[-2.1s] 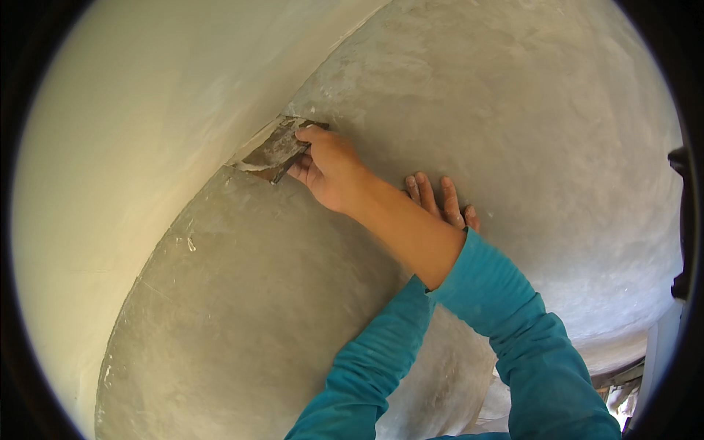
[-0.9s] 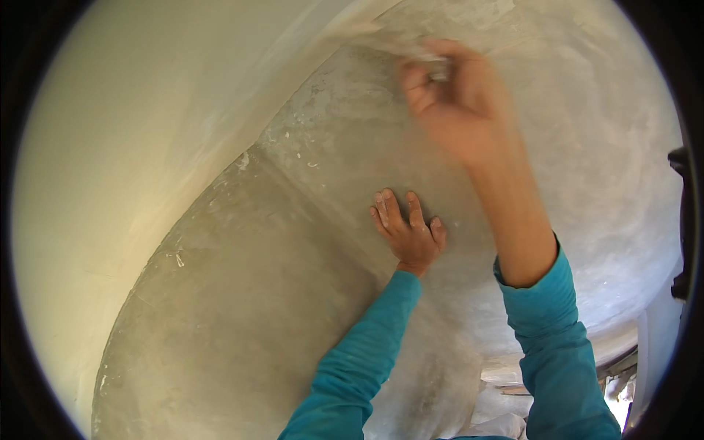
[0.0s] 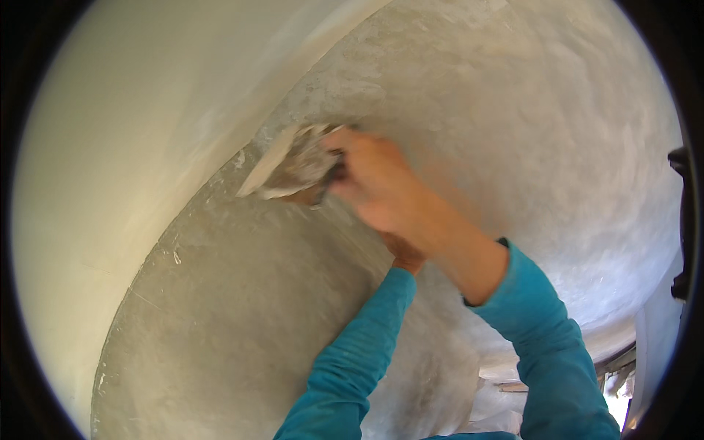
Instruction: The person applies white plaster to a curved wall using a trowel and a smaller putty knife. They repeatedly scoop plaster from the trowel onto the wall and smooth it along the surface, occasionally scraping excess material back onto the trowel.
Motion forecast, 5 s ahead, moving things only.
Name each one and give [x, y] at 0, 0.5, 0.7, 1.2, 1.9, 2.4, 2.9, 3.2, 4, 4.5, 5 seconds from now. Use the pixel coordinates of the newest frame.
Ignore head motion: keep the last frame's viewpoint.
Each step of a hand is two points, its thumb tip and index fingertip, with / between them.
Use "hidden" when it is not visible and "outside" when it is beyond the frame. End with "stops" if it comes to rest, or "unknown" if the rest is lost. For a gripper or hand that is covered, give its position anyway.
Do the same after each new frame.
wide metal plaster scraper: [295, 165] [330, 80] [389, 41] [286, 89] [341, 73] [351, 104] [391, 79] [369, 65] [311, 105] outside [501, 32]
right hand: [333, 130]/[328, 134] [362, 70]/[355, 75] [424, 43]/[405, 42] [346, 64]/[333, 73] [366, 64]/[358, 70] [401, 70]/[384, 74] [409, 68]/[401, 103] [386, 58]/[380, 86] [344, 84]/[333, 89] [523, 2]/outside [534, 27]/[512, 18]

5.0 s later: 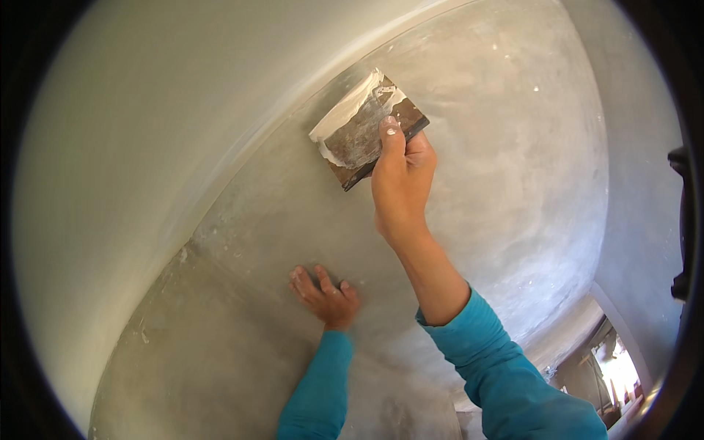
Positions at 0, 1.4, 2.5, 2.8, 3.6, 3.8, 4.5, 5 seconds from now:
wide metal plaster scraper: [366, 128] [458, 28] [528, 20] [547, 0] outside [537, 0] outside outside
left hand: [341, 281]/[316, 265] [359, 222]/[334, 193] stops
right hand: [393, 115]/[377, 110] [464, 30]/[468, 54] [536, 27]/[527, 23] [551, 5]/[545, 3] [548, 3]/[545, 3] [533, 4]/[528, 2] outside [541, 6]/[537, 7]

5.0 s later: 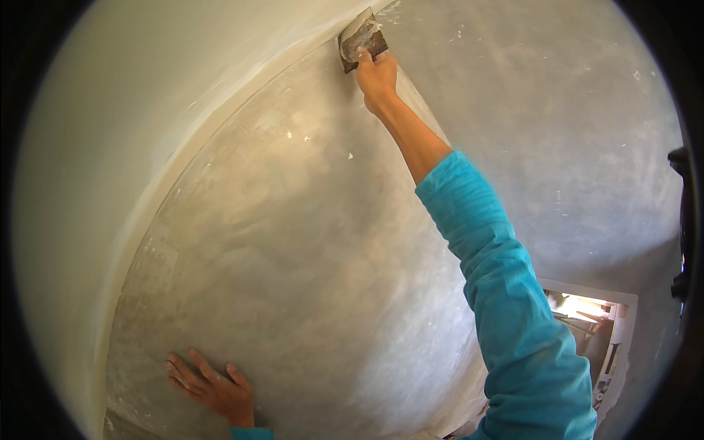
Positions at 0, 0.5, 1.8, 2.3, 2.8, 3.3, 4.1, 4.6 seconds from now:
wide metal plaster scraper: [361, 40] [294, 89] [372, 22] [389, 24] [374, 34] [389, 42] [364, 40] [386, 35]
right hand: [359, 50]/[354, 53] [292, 106]/[287, 119] [367, 24]/[366, 31] [387, 29]/[386, 35] [370, 37]/[369, 36] [387, 45]/[386, 39] [360, 42]/[356, 47] [391, 33]/[387, 28]

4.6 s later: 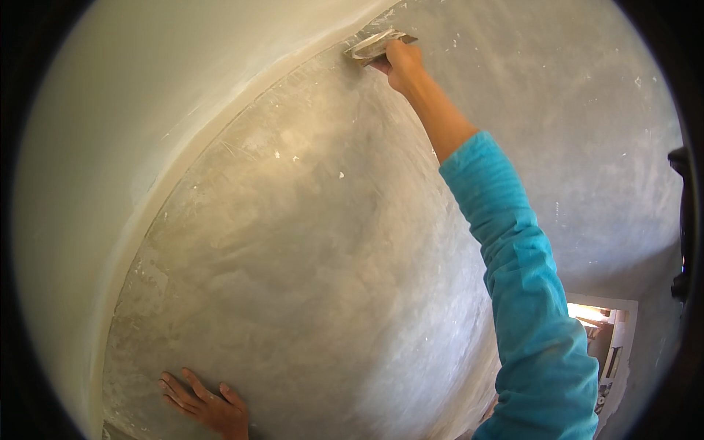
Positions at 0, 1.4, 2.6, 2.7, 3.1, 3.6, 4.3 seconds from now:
wide metal plaster scraper: [377, 46] [341, 63] [383, 31] [381, 34] [355, 53] [376, 33] [377, 38]
right hand: [383, 45]/[379, 39] [343, 67]/[339, 64] [380, 33]/[382, 42] [375, 38]/[377, 43] [350, 52]/[347, 53] [375, 32]/[374, 37] [373, 39]/[374, 43]

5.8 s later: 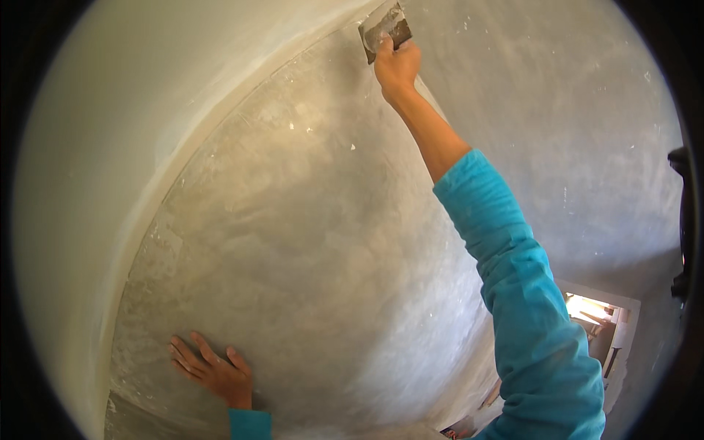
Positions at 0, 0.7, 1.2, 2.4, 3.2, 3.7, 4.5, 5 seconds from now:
wide metal plaster scraper: [384, 30] [295, 89] [321, 33] [286, 118] [368, 32] [283, 95] [259, 92] [289, 87]
right hand: [379, 39]/[377, 42] [289, 95]/[287, 111] [326, 30]/[319, 31] [287, 126]/[284, 127] [364, 36]/[364, 38] [278, 107]/[275, 121] [263, 91]/[255, 93] [286, 106]/[287, 99]

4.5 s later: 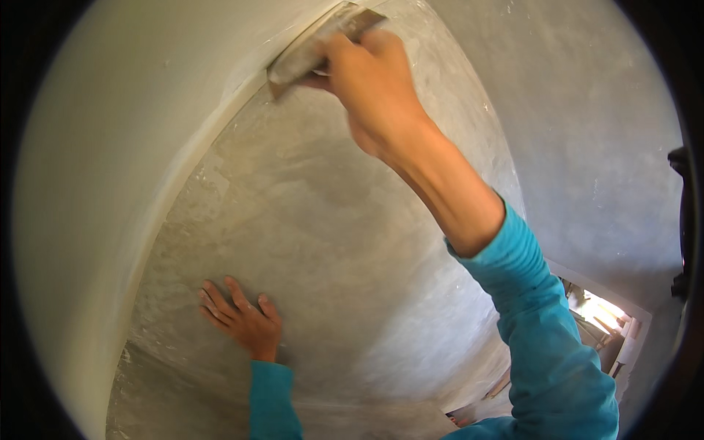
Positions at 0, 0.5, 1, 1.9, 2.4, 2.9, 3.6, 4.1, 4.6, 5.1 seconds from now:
wide metal plaster scraper: [319, 47] [344, 47] [315, 112] [352, 49] [382, 43] [271, 99] [320, 70] [257, 103] [397, 232] [541, 368]
left hand: [258, 294]/[226, 277] [258, 295]/[226, 277] [257, 295]/[226, 276] [256, 295]/[225, 276] [255, 294]/[224, 276] [253, 293]/[221, 275] [251, 291]/[218, 273] [249, 290]/[216, 272] [244, 291]/[215, 273] [238, 289]/[214, 270]
right hand: [325, 45]/[314, 48] [341, 64]/[341, 58] [301, 131]/[294, 132] [362, 46]/[351, 45] [382, 34]/[370, 39] [271, 123]/[269, 115] [327, 59]/[324, 84] [263, 128]/[259, 104] [407, 246]/[396, 242] [553, 367]/[550, 363]

